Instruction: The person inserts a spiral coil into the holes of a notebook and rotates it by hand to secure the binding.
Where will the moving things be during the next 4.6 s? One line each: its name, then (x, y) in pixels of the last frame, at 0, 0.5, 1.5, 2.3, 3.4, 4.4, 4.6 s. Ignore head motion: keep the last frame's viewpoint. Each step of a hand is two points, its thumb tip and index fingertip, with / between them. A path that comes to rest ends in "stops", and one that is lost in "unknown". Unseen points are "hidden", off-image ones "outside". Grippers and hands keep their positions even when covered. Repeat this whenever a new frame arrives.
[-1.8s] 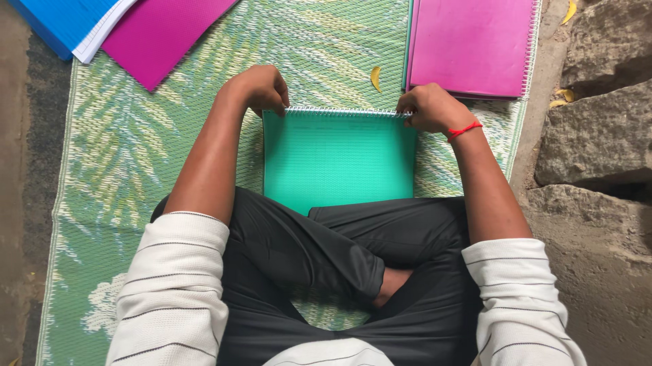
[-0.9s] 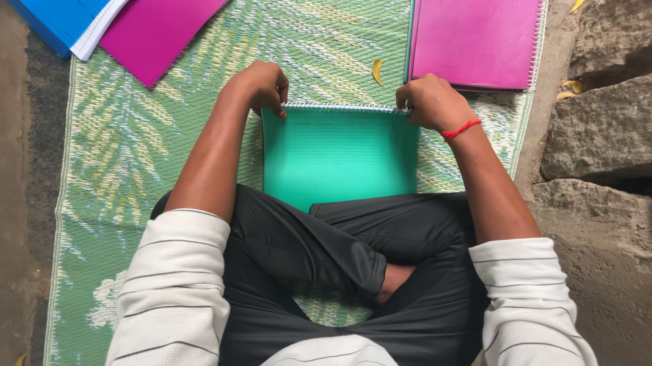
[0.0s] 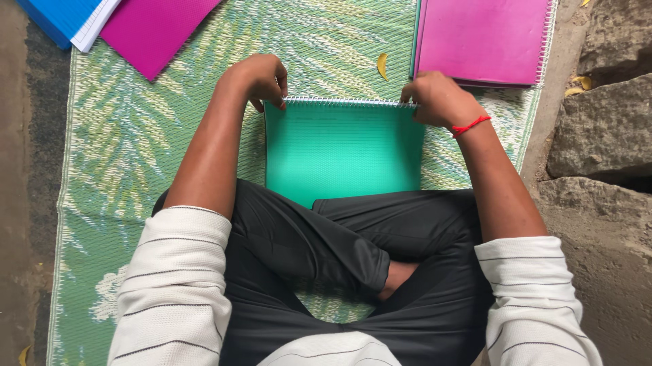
white spiral coil: (348, 102) (349, 100) (353, 102) (359, 101) (363, 102) stops
left hand: (282, 108)/(279, 98) (282, 112)/(274, 101) (289, 95)/(284, 93) (280, 94)/(284, 91) (282, 99)/(281, 100) (292, 107)/(280, 100) (293, 107)/(282, 98)
right hand: (420, 113)/(405, 101) (418, 98)/(410, 96) (422, 115)/(405, 110) (389, 110)/(386, 106) (376, 105)/(380, 103) (367, 101)/(375, 95) (374, 104)/(382, 108)

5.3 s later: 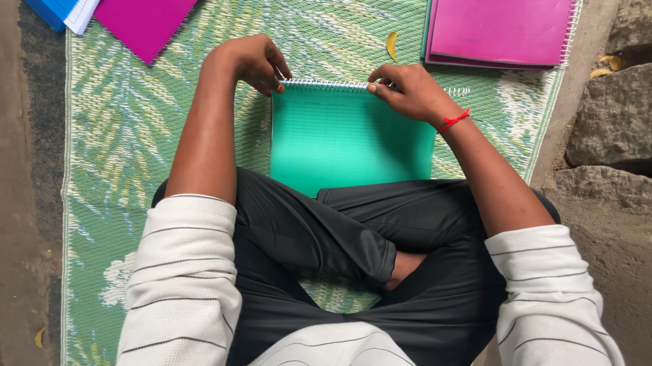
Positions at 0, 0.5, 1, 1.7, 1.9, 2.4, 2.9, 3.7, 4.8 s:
left hand: (279, 90)/(287, 78) (274, 84)/(281, 79) (280, 84)/(283, 80) (281, 87)/(280, 80) (298, 73)/(279, 75) (304, 61)/(277, 69) (295, 59)/(278, 69) (274, 80)/(284, 69) (290, 72)/(285, 60)
right hand: (370, 88)/(373, 82) (369, 89)/(372, 84) (370, 88)/(374, 84) (372, 93)/(379, 83) (386, 81)/(404, 91) (379, 101)/(385, 80) (373, 81)/(380, 83) (370, 90)/(377, 83) (368, 97)/(372, 83)

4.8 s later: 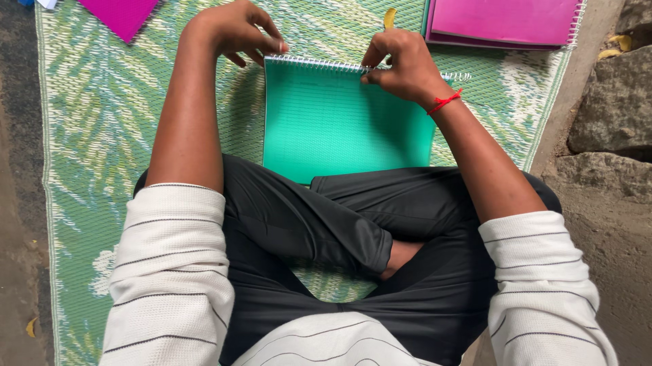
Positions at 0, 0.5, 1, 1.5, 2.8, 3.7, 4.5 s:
left hand: (281, 53)/(276, 40) (283, 34)/(272, 31) (280, 62)/(280, 45) (273, 59)/(279, 47) (273, 25)/(275, 24) (292, 40)/(286, 37) (302, 47)/(289, 44)
right hand: (364, 80)/(369, 65) (357, 68)/(368, 71) (356, 79)/(369, 69) (355, 78)/(368, 67) (362, 67)/(357, 59) (341, 73)/(356, 64) (349, 71)/(355, 70)

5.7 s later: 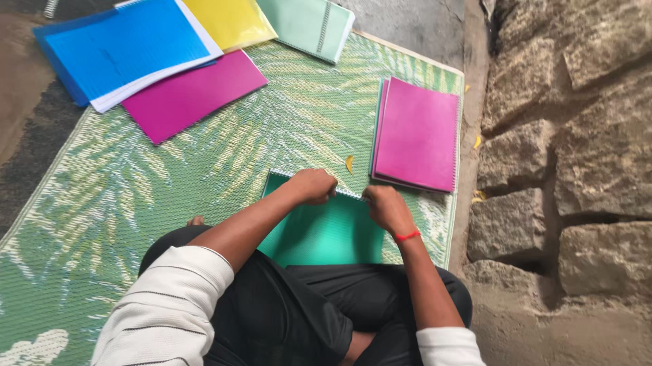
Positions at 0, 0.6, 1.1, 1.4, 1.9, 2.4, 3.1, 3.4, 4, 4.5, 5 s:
white spiral coil: (348, 194) (345, 181) (345, 185) (344, 183) (343, 187) (339, 185) stops
left hand: (324, 197)/(326, 193) (335, 191)/(337, 185) (332, 187)/(336, 184) (329, 187)/(334, 185) (340, 190)/(340, 182) (332, 189)/(336, 187) (332, 189)/(337, 188) (340, 182)/(342, 178) (298, 148)/(300, 144) (268, 169)/(278, 163) (306, 154)/(306, 151)
right hand: (372, 204)/(365, 197) (361, 191)/(352, 186) (355, 192)/(352, 185) (358, 189)/(351, 183) (348, 197)/(349, 184) (350, 191)/(354, 187) (351, 190)/(351, 189) (346, 191)/(348, 182) (340, 192)/(345, 182) (339, 193)/(345, 182) (346, 181)/(345, 182)

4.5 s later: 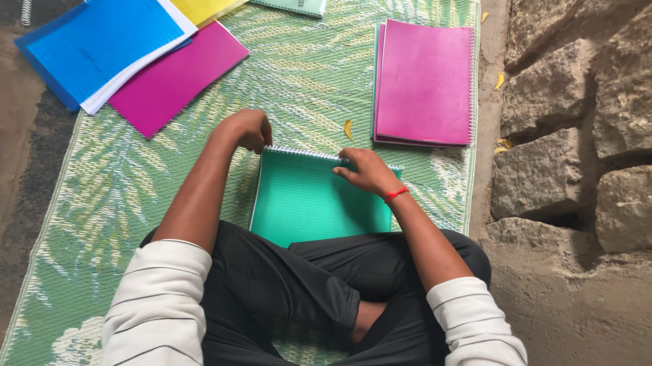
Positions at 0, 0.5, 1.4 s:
left hand: (257, 151)/(268, 144) (296, 131)/(297, 128) (292, 155)/(306, 143)
right hand: (334, 171)/(341, 159) (341, 157)/(341, 158) (339, 162)/(341, 155)

